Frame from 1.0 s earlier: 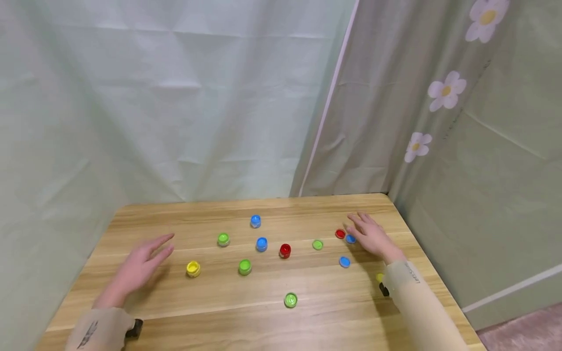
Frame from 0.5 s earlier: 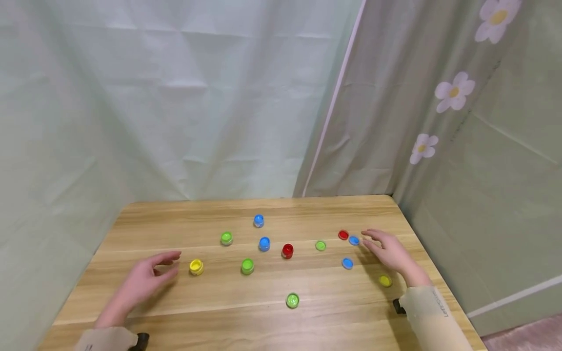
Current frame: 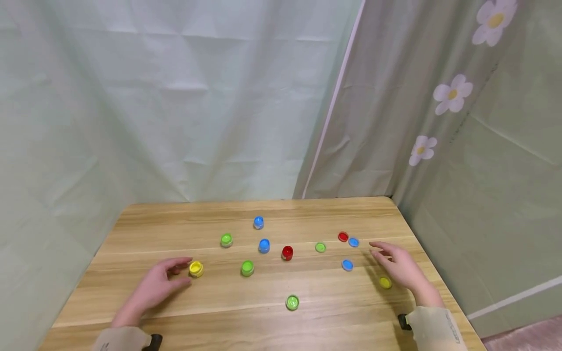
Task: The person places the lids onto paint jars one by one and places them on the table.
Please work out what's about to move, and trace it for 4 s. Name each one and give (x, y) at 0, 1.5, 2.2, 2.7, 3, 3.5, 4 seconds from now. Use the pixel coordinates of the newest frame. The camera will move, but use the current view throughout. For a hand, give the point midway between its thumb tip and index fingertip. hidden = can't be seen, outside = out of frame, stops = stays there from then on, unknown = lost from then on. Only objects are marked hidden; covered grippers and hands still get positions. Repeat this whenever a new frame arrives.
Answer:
yellow paint jar: (196, 269) (196, 270) (197, 263) (213, 246) (222, 240) (229, 234) (230, 235)
left hand: (182, 271) (187, 271) (189, 267) (206, 250) (214, 244) (220, 236) (222, 238)
right hand: (363, 248) (367, 250) (370, 255) (372, 261) (371, 266) (367, 279) (369, 282)

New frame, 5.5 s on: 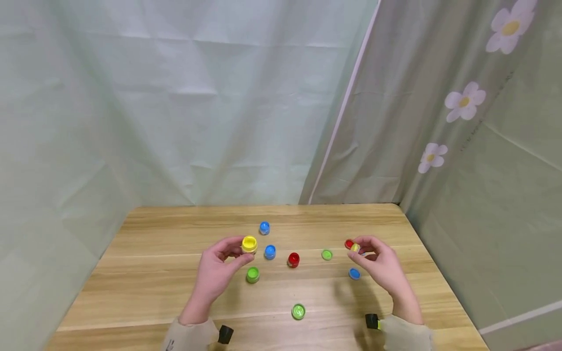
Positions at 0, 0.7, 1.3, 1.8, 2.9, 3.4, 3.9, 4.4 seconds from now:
yellow paint jar: (249, 245) (258, 247) (276, 257) (279, 261) (280, 262) stops
yellow jar lid: (355, 249) (326, 238) (305, 234) (284, 251) (282, 256) stops
left hand: (240, 248) (248, 251) (268, 259) (271, 261) (274, 263) stops
right hand: (342, 249) (316, 232) (294, 233) (270, 252) (267, 257) (269, 258) (270, 263) (271, 267)

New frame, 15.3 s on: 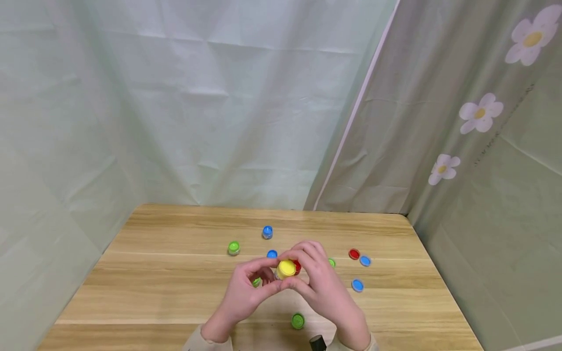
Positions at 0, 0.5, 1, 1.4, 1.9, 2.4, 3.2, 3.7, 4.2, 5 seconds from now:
yellow paint jar: (286, 271) (282, 269) (283, 270) (284, 270) (287, 269) (280, 270) (281, 274) (282, 275) (281, 274) (232, 244)
yellow jar lid: (287, 267) (283, 264) (283, 266) (285, 267) (287, 266) (281, 266) (282, 271) (283, 271) (282, 270) (233, 240)
left hand: (274, 273) (271, 272) (272, 274) (273, 273) (276, 273) (272, 271) (273, 276) (274, 277) (273, 276) (225, 244)
right hand: (269, 272) (271, 263) (268, 269) (269, 273) (273, 272) (269, 264) (267, 274) (268, 275) (266, 273) (279, 260)

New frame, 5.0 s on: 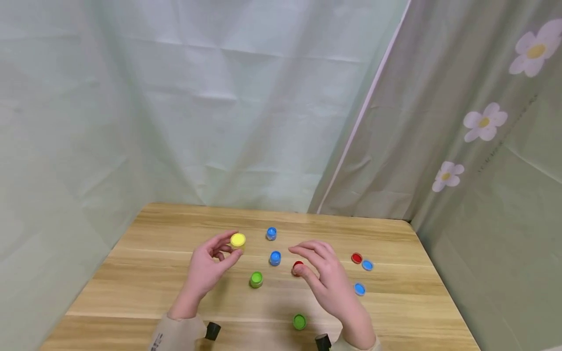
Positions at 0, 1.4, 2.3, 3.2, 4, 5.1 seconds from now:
yellow paint jar: (237, 243) (207, 259) stops
yellow jar lid: (238, 239) (207, 256) stops
left hand: (230, 243) (197, 260) (197, 259) (220, 255) (249, 282) (247, 274)
right hand: (282, 260) (308, 258) (306, 259) (306, 261) (305, 262) (301, 266)

